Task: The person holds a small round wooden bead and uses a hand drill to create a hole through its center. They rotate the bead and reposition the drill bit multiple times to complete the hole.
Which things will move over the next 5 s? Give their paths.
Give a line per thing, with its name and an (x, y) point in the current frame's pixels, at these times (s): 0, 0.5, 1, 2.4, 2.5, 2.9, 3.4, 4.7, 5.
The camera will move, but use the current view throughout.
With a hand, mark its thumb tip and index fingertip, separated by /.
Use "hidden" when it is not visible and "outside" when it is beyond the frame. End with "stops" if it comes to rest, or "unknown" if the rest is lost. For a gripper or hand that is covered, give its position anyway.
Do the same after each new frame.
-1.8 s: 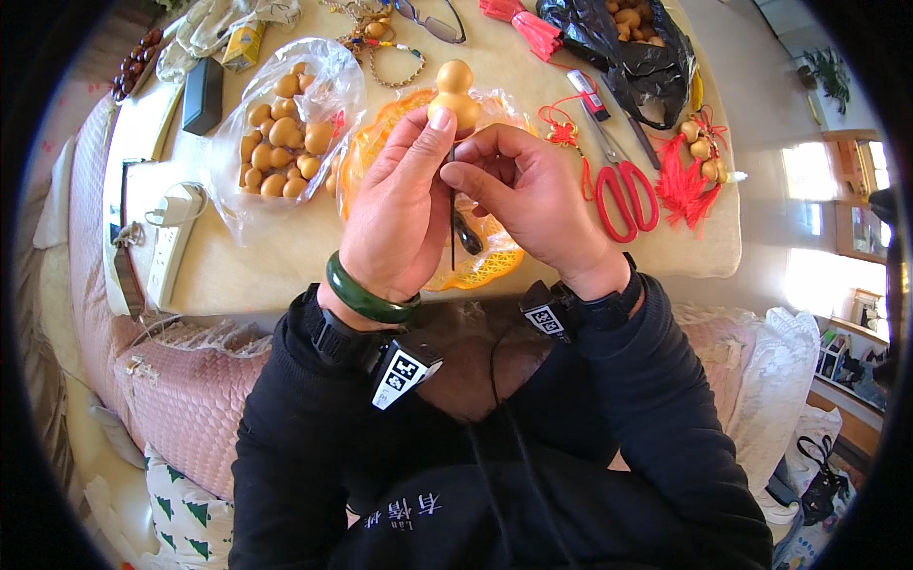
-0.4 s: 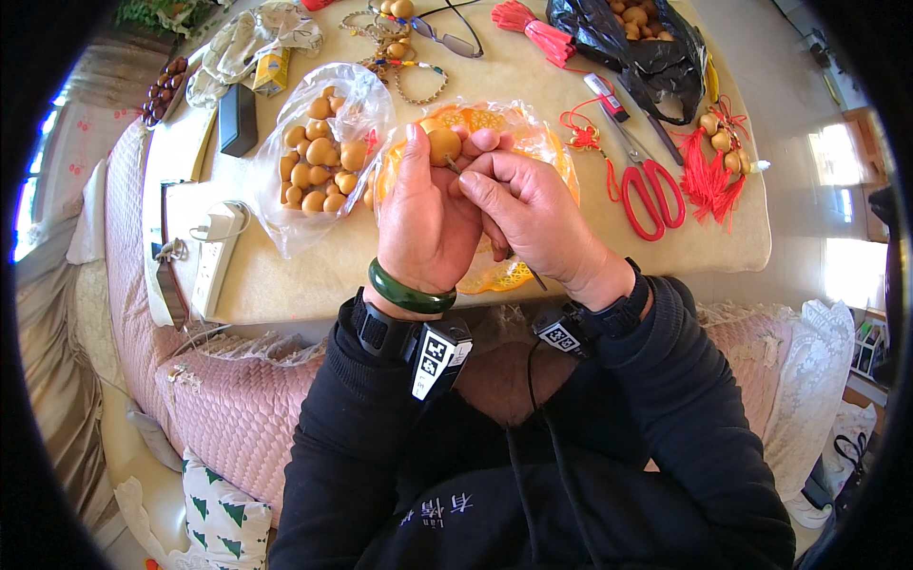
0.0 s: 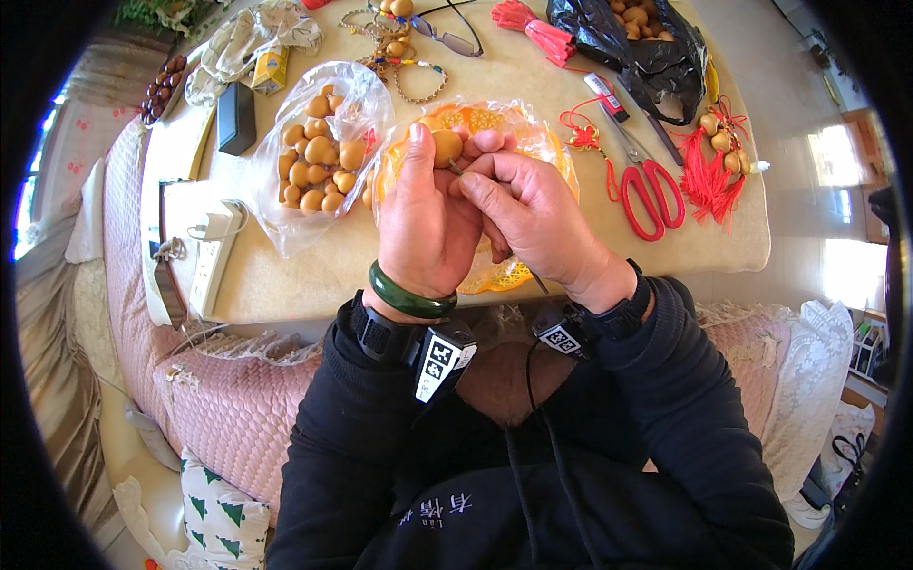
small tan gourd-shaped bead: (445, 147) (449, 152) (426, 158) (434, 167) (433, 169) (438, 156) (433, 168) stops
left hand: (411, 130)/(476, 133) (419, 135)/(486, 139) (398, 139)/(443, 146) (408, 142)/(452, 158) (406, 143)/(449, 157) (403, 137)/(448, 139) (403, 143)/(442, 151) stops
right hand: (465, 180)/(458, 196) (463, 183)/(457, 199) (457, 199)/(441, 207) (455, 206)/(451, 218) (453, 207)/(449, 217) (466, 194)/(452, 208) (464, 201)/(454, 219) stops

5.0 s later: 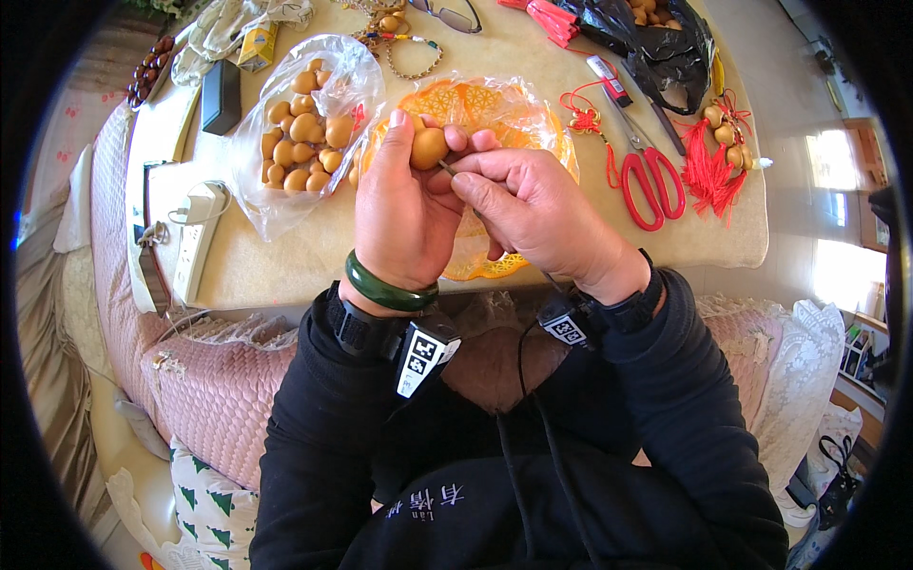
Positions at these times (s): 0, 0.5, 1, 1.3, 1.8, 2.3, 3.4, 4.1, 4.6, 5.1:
left hand: (393, 119)/(439, 131) (394, 123)/(434, 134) (389, 121)/(426, 142) (397, 119)/(428, 126) (405, 126)/(436, 122) (412, 123)/(438, 124) (407, 116)/(445, 124) (382, 115)/(421, 124) (398, 119)/(449, 129) (404, 121)/(445, 127)
right hand: (459, 183)/(445, 202) (454, 184)/(443, 200) (457, 184)/(445, 196) (459, 182)/(448, 189) (462, 182)/(454, 184) (464, 182)/(456, 184) (465, 185)/(452, 194) (461, 186)/(452, 210) stops

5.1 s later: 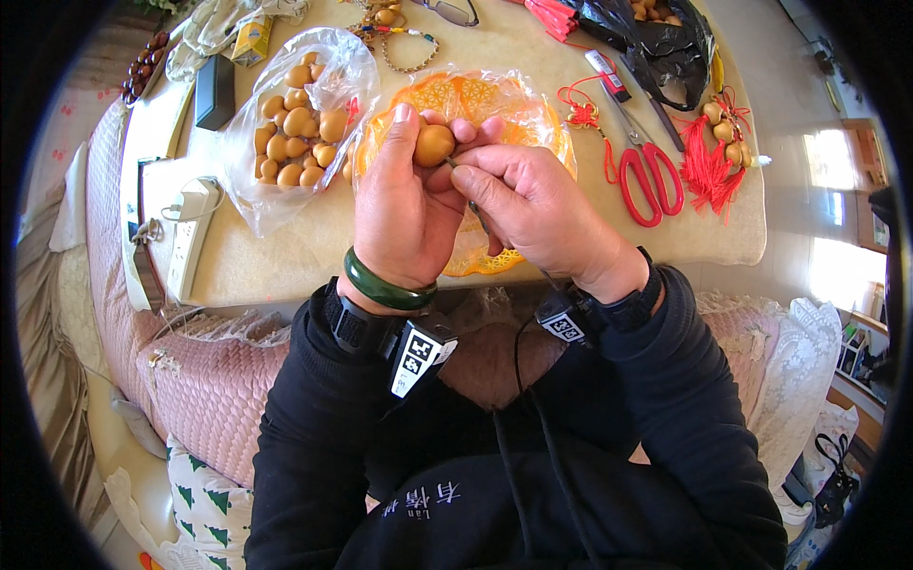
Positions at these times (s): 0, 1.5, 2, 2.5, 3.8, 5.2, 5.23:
small tan gourd-shaped bead: (432, 144) (430, 145) (415, 136) (425, 141) (428, 144) (420, 139) (420, 139)
left hand: (398, 114)/(440, 120) (395, 116)/(434, 121) (378, 107)/(423, 116) (394, 111)/(439, 118) stops

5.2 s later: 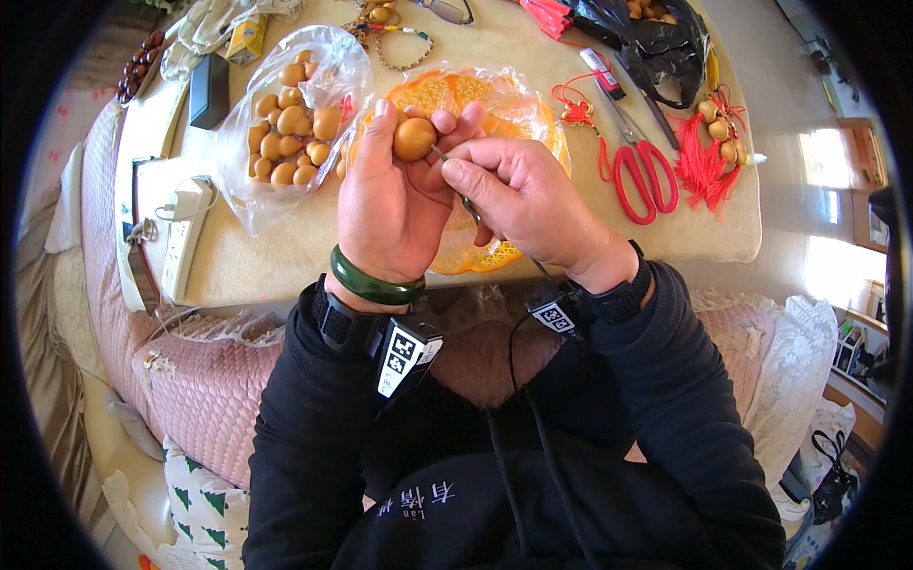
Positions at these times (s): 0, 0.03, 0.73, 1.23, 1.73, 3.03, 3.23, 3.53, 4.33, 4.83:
thin metal needle file: (492, 212) (492, 212) (493, 215) (494, 218) (501, 215) (536, 115) (522, 118) (512, 131) (503, 150) (514, 147)
left hand: (381, 111)/(426, 118) (383, 112)/(428, 118) (384, 111)/(441, 121) (389, 112)/(432, 120) (391, 106)/(437, 110) (371, 110)/(439, 95) (375, 109)/(443, 96) (375, 112)/(440, 96) stops
right hand: (449, 166)/(440, 191) (448, 167)/(440, 192) (446, 177)/(447, 196) (449, 177)/(441, 203) (454, 165)/(433, 190) (566, 97)/(567, 90) (542, 111)/(543, 100) (527, 136)/(526, 113) (497, 153)/(492, 137) (499, 149)/(490, 129)

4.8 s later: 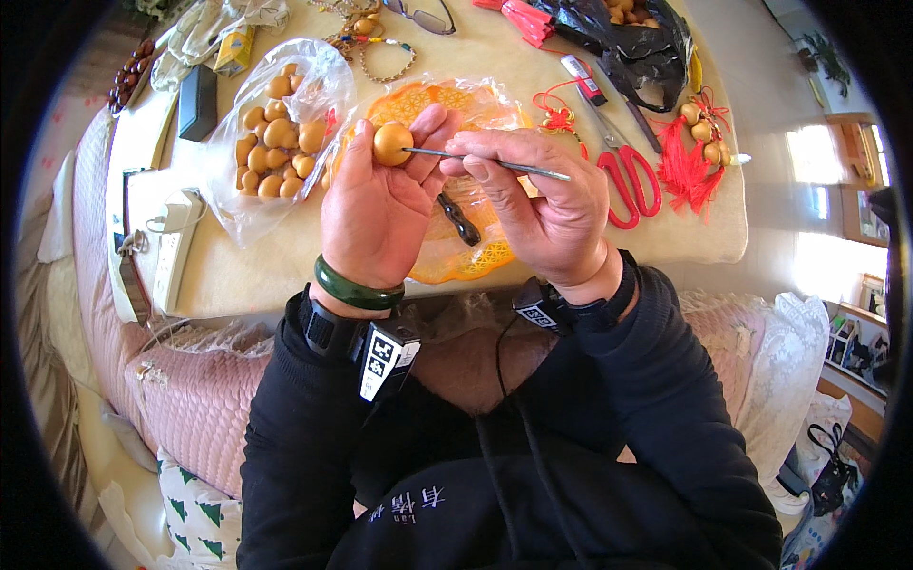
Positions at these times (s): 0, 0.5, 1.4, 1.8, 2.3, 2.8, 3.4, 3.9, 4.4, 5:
small tan gourd-shaped bead: (392, 144) (392, 140) (399, 142) (412, 145) (417, 150) (413, 149) (373, 141) (365, 143) stops
thin metal needle file: (486, 160) (594, 144) (564, 206) stops
awl with dark wooden handle and brass collar: (646, 130) (646, 130) (646, 130) (646, 130) (646, 130) (631, 118) (517, 105) (465, 151) (461, 176) (462, 167)
dark wooden awl cap: (613, 80) (613, 80) (613, 80) (613, 80) (613, 80) (613, 80) (436, 79) (396, 128) (402, 138) (403, 134)
left hand: (359, 125)/(416, 109) (364, 119)/(398, 117) (382, 121)/(404, 122) (399, 126)/(419, 120) (402, 122)/(423, 123) (397, 124)/(419, 125) (368, 117)/(380, 101) (384, 122)/(384, 109) (393, 124)/(392, 122) (393, 118)/(386, 118)
right hand: (476, 160)/(467, 141) (576, 115)/(570, 107) (573, 105)/(574, 100) (585, 66)/(576, 52) (645, 86)/(638, 85) (635, 140)/(636, 122) (532, 114)/(505, 148) (473, 153)/(456, 199) (459, 177)/(457, 224) (447, 170)/(450, 181)

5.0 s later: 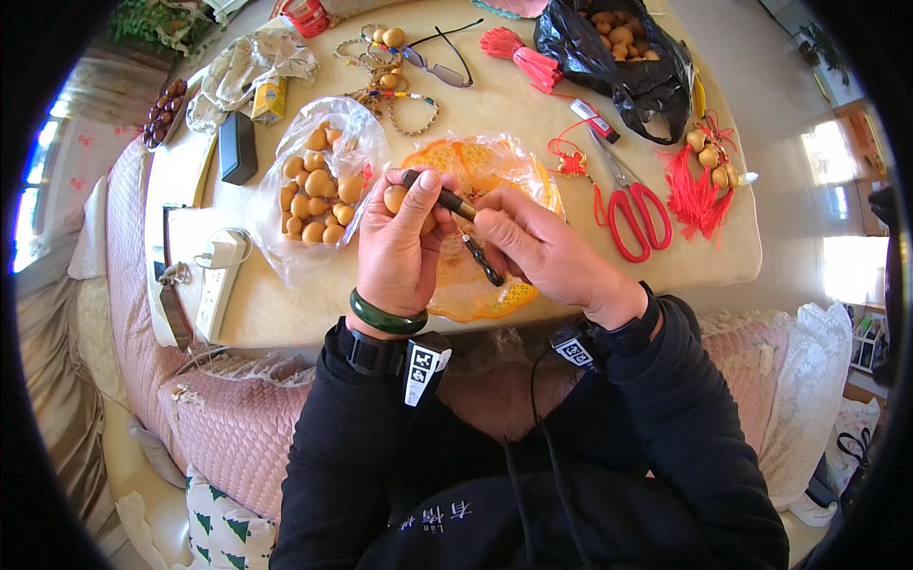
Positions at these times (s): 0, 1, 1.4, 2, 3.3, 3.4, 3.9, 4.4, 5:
small tan gourd-shaped bead: (404, 204) (401, 207) (432, 213) (444, 205) (421, 193) stops
awl with dark wooden handle and brass collar: (485, 224) (491, 219) (525, 197) (578, 164) (505, 230) (505, 230) (505, 229) (493, 229) (494, 230)
dark wooden awl cap: (434, 191) (433, 192) (465, 201) (549, 164) hidden hidden hidden hidden hidden
left hand: (424, 178)/(418, 177) (417, 179)/(409, 181) (452, 189)/(448, 188) (422, 181)/(441, 184) (394, 175)/(427, 168) (393, 176)/(427, 168) (395, 176)/(426, 170) stops
right hand: (474, 223)/(477, 231) (482, 225)/(480, 224) (502, 211)/(496, 194) (567, 171)/(578, 165) (502, 244)/(512, 217) (502, 241)/(512, 217) (503, 239)/(509, 216) (499, 235)/(500, 243) (494, 243)/(510, 235)

